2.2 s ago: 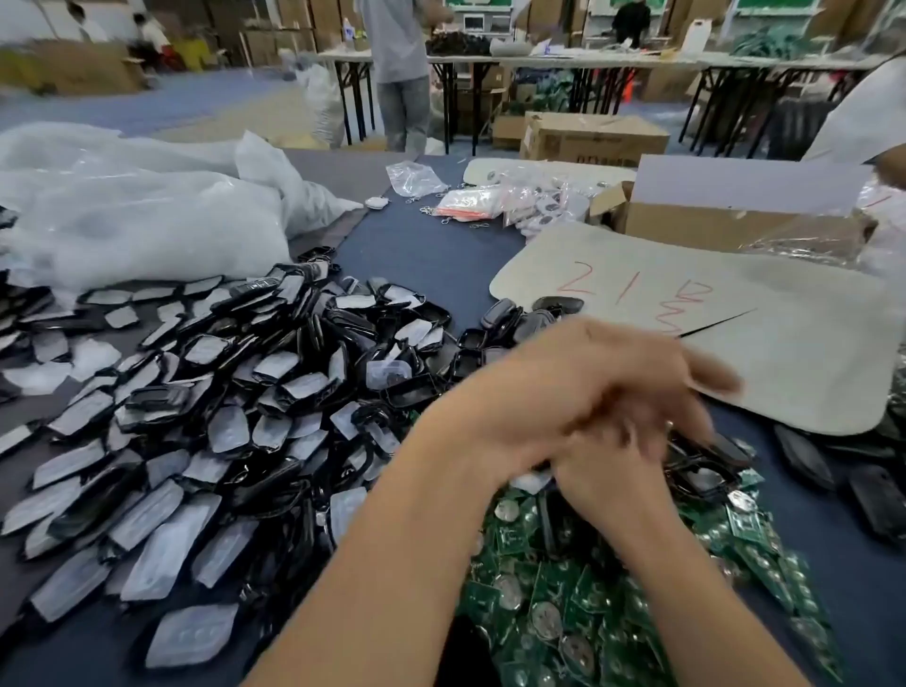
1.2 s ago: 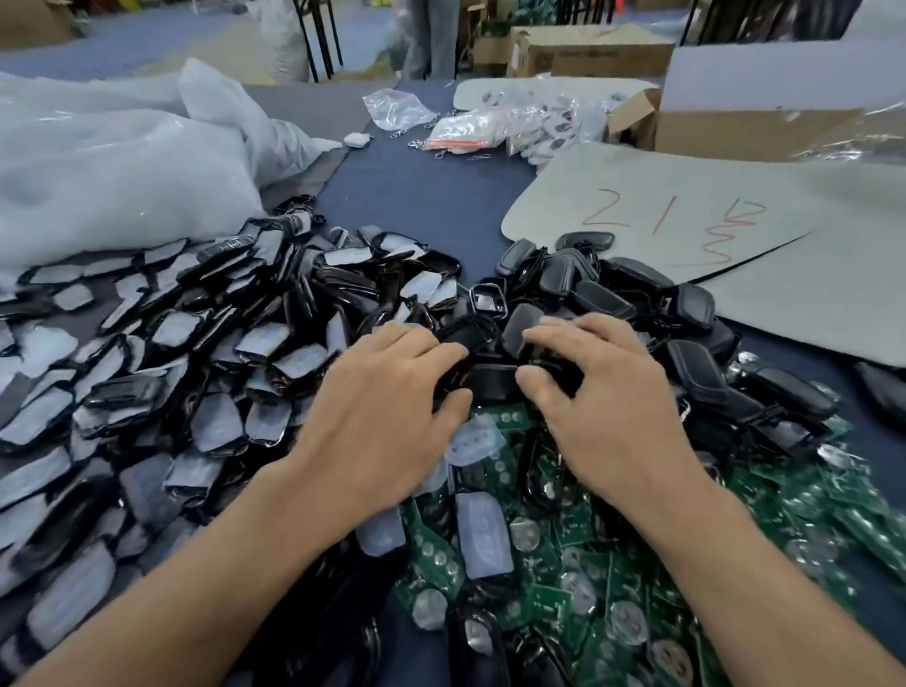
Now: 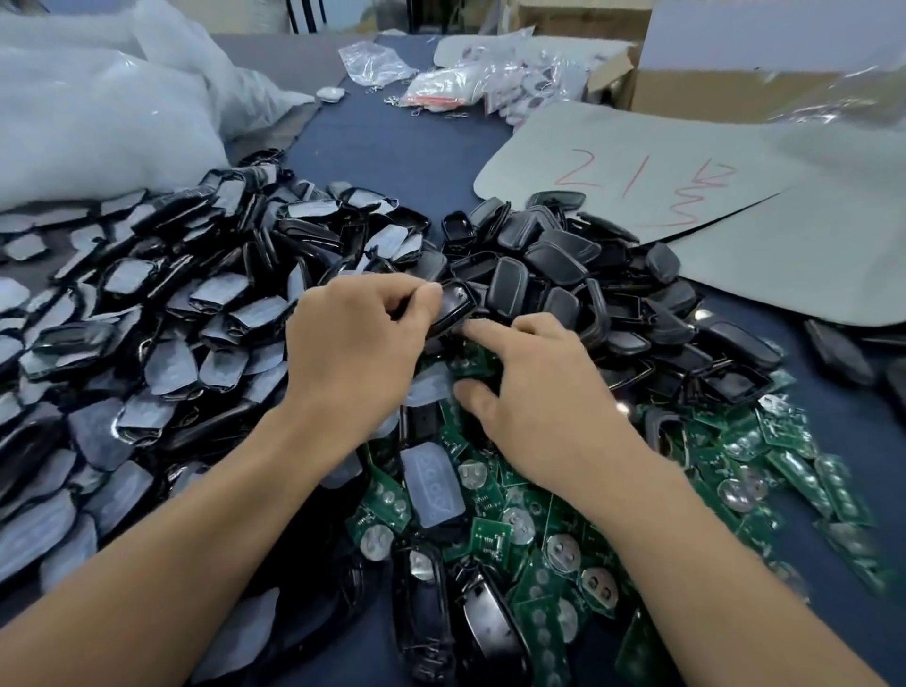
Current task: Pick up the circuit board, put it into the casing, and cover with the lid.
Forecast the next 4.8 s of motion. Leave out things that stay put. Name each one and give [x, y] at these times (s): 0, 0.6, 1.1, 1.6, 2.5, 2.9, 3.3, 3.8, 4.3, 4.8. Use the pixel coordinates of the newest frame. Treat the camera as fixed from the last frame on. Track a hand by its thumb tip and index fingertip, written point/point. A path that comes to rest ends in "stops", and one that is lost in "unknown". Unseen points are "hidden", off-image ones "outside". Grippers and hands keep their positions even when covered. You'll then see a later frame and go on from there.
black key fob casing: [450, 306] [452, 292] [446, 283] [453, 302] [468, 297] [462, 306] [456, 299] [451, 314] [475, 307] [473, 305]
green circuit board: hidden hidden [515, 331] [487, 302] [476, 316] [469, 317] [464, 311] [462, 319] [478, 308] [476, 311]
left hand: [432, 276]/[440, 299] [426, 297]/[435, 267] [437, 319]/[449, 273] [445, 324]/[447, 281] [451, 330]/[473, 279] [468, 329]/[471, 286] [463, 324]/[467, 285] [467, 341]/[485, 292] [468, 330]/[493, 278] [465, 331]/[481, 294]
right hand: [458, 379]/[457, 319] [479, 363]/[474, 340] [520, 303]/[533, 318] [504, 304]/[485, 276] [493, 301]/[494, 300] [473, 302]/[482, 297] [476, 292]/[495, 283] [479, 305]/[478, 314] [492, 292]/[488, 282] [479, 301]/[501, 284]

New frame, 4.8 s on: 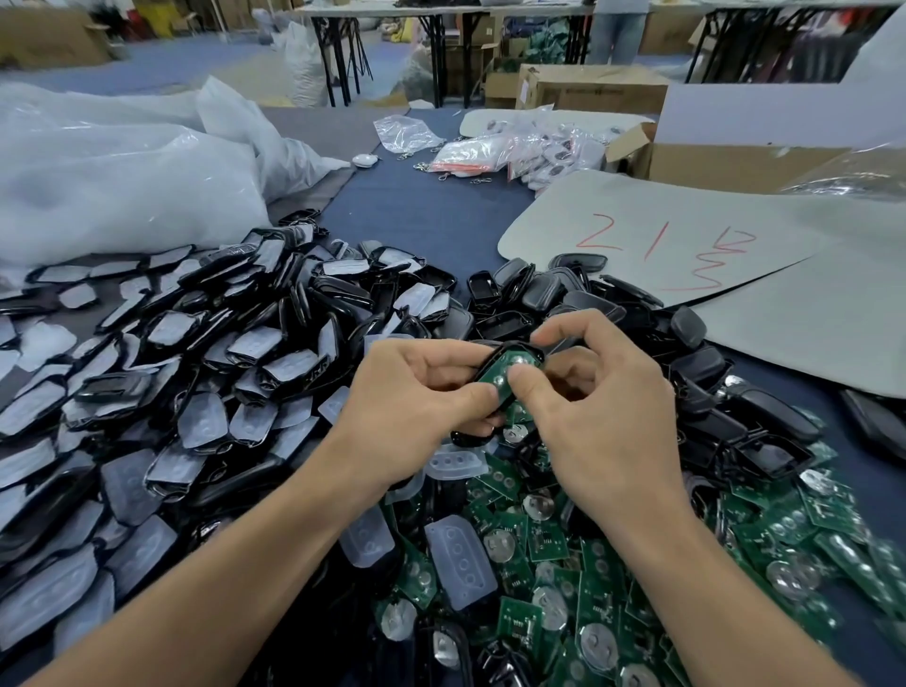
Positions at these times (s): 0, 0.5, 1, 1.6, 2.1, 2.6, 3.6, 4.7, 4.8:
black key fob casing: [505, 368] [460, 325] [276, 276] [361, 313] [426, 362] [414, 359] [417, 362] [471, 356] [471, 356]
green circuit board: [507, 373] [463, 326] [274, 265] [362, 305] [427, 351] [413, 349] [413, 366] hidden hidden
black lid with grey button pad: hidden hidden hidden [479, 330] [525, 346] [498, 349] [486, 368] [483, 357] [483, 357]
left hand: [494, 392]/[512, 357] [458, 336]/[489, 300] [286, 294]/[290, 282] [366, 322]/[376, 311] [431, 377]/[451, 349] [442, 376]/[447, 359] [406, 328]/[461, 316] [462, 359]/[477, 333] [461, 357]/[473, 335]
right hand: [510, 364]/[533, 348] [504, 371]/[507, 340] [317, 313]/[345, 308] [494, 347]/[479, 308] [516, 371]/[526, 351] [487, 383]/[495, 361] [489, 383]/[460, 367] [475, 391]/[465, 343] [472, 392]/[465, 342]

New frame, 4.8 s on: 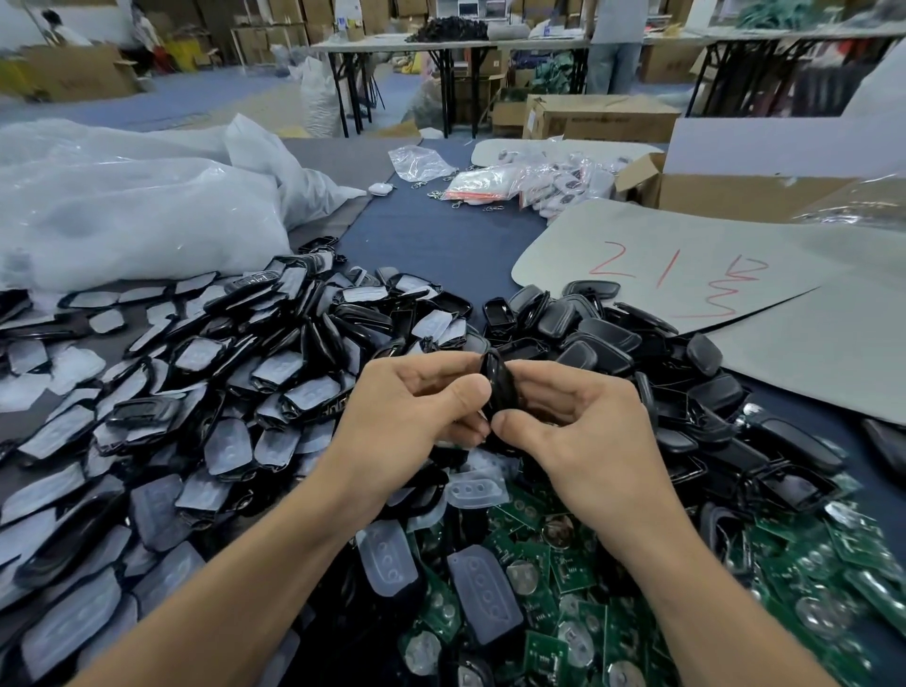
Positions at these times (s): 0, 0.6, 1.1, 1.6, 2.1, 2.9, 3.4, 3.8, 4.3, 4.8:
black key fob casing: [491, 384] [486, 385] [497, 395] [489, 381] [492, 383] [485, 375] [468, 394] [491, 366] [474, 396] [475, 403]
black lid with grey button pad: [503, 385] [498, 385] [504, 392] [489, 373] [493, 376] [492, 372] [474, 394] [495, 363] [474, 390] [475, 398]
left hand: [481, 384]/[492, 363] [466, 372]/[485, 375] [482, 384]/[495, 375] [484, 378]/[487, 351] [479, 377]/[491, 353] [488, 352]/[505, 341] [458, 352]/[501, 367] [488, 361]/[512, 386] [495, 393]/[503, 369] [494, 393]/[493, 402]
right hand: [492, 420]/[486, 371] [484, 425]/[486, 382] [498, 427]/[492, 358] [519, 380]/[505, 354] [512, 391]/[513, 362] [486, 395]/[481, 411] [465, 413]/[456, 425] [482, 390]/[468, 398] [507, 393]/[495, 373] [499, 398]/[498, 381]

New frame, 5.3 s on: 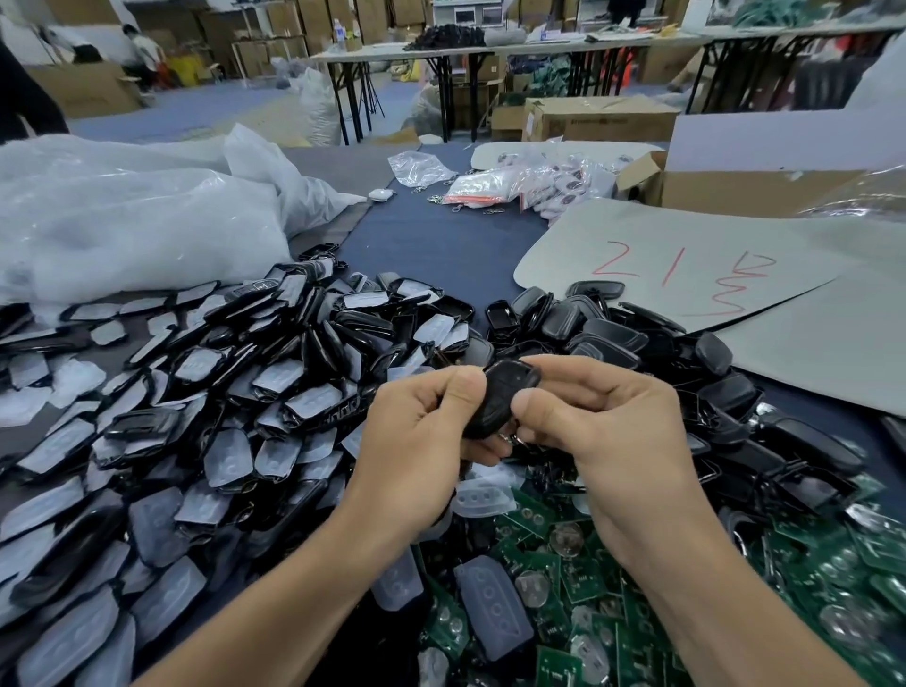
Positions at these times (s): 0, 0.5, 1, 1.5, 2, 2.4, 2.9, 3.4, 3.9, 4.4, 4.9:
black key fob casing: [498, 397] [504, 401] [499, 388] [481, 383] [483, 384] [489, 382] [489, 395] [475, 400] [510, 387] [503, 393] [503, 396]
black lid with grey button pad: [500, 394] [505, 395] [502, 385] [485, 381] [488, 382] [493, 381] [492, 391] [476, 396] [511, 383] [506, 390] [506, 393]
left hand: [476, 368]/[518, 384] [484, 411]/[506, 352] [489, 396]/[489, 336] [498, 405]/[491, 360] [485, 397]/[486, 348] [490, 394]/[488, 348] [479, 390]/[482, 360] [494, 407]/[495, 382] [499, 391]/[514, 378] [488, 395]/[492, 340] [484, 380]/[490, 349]
right hand: [509, 404]/[515, 371] [495, 428]/[493, 419] [492, 432]/[497, 359] [483, 419]/[464, 375] [482, 427]/[473, 384] [486, 425]/[479, 373] [488, 418]/[483, 359] [500, 406]/[493, 383] [509, 385]/[508, 364] [506, 402]/[483, 363] [514, 394]/[505, 364]

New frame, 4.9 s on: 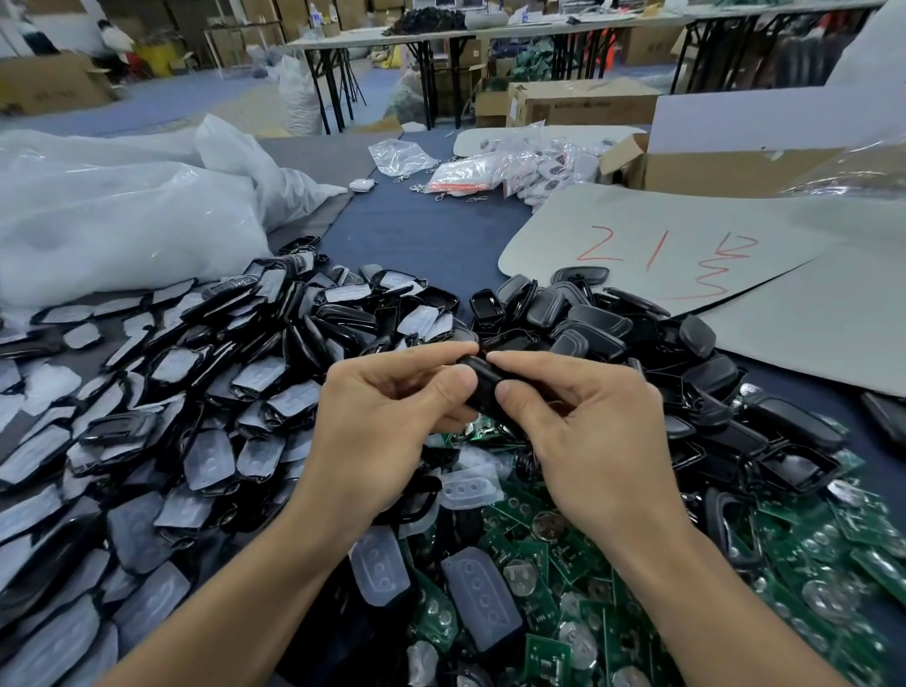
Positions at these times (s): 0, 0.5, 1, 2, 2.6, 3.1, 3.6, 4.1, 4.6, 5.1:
black key fob casing: [488, 387] [490, 378] [485, 383] [480, 401] [479, 400] [461, 390] [477, 374] [469, 381] [481, 383] [489, 399]
black lid with grey button pad: [491, 384] [494, 375] [489, 380] [480, 397] [480, 397] [466, 387] [480, 369] [469, 377] [482, 379] [489, 394]
left hand: [468, 371]/[473, 340] [484, 391]/[475, 340] [478, 401]/[472, 340] [479, 390]/[487, 361] [481, 396]/[479, 364] [442, 340]/[492, 357] [487, 384]/[509, 342] [490, 402]/[475, 348] [489, 398]/[492, 364] [505, 411]/[494, 348]
right hand: [500, 384]/[489, 354] [475, 412]/[481, 350] [475, 415]/[478, 358] [486, 396]/[479, 376] [482, 415]/[470, 374] [448, 414]/[426, 398] [474, 396]/[459, 370] [487, 397]/[494, 366] [497, 398]/[495, 369] [508, 406]/[504, 390]

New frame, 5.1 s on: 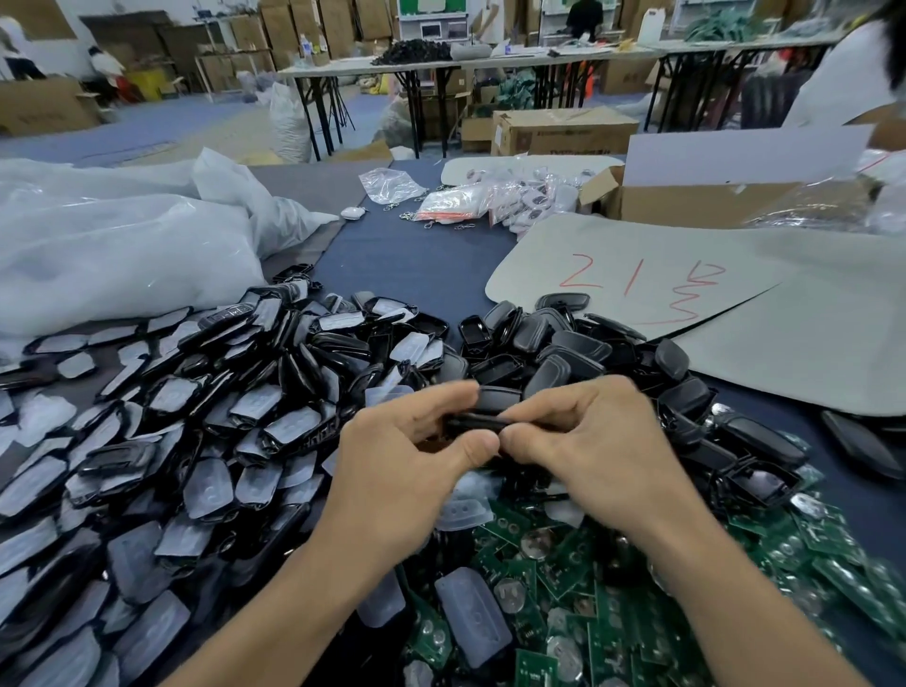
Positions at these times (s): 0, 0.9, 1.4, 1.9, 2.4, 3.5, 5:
black key fob casing: [478, 424] [887, 414] [887, 414] hidden hidden hidden hidden
black lid with grey button pad: [478, 419] [887, 409] [887, 409] hidden hidden hidden hidden
closed black key fob: hidden [591, 346] [539, 375] hidden hidden hidden hidden
black key fob casing: hidden hidden [446, 427] [459, 420] [467, 431] [438, 406] [475, 444]
left hand: [494, 436]/[482, 376] [459, 442]/[465, 433] [478, 425]/[475, 334] [476, 416]/[488, 377] [483, 431]/[491, 393] [464, 385]/[472, 403] [466, 410]/[478, 381]
right hand: [497, 431]/[492, 416] [587, 353]/[576, 362] [545, 411]/[540, 365] [713, 350]/[674, 337] [885, 459]/[827, 439] [570, 439]/[546, 364] [561, 417]/[574, 395]

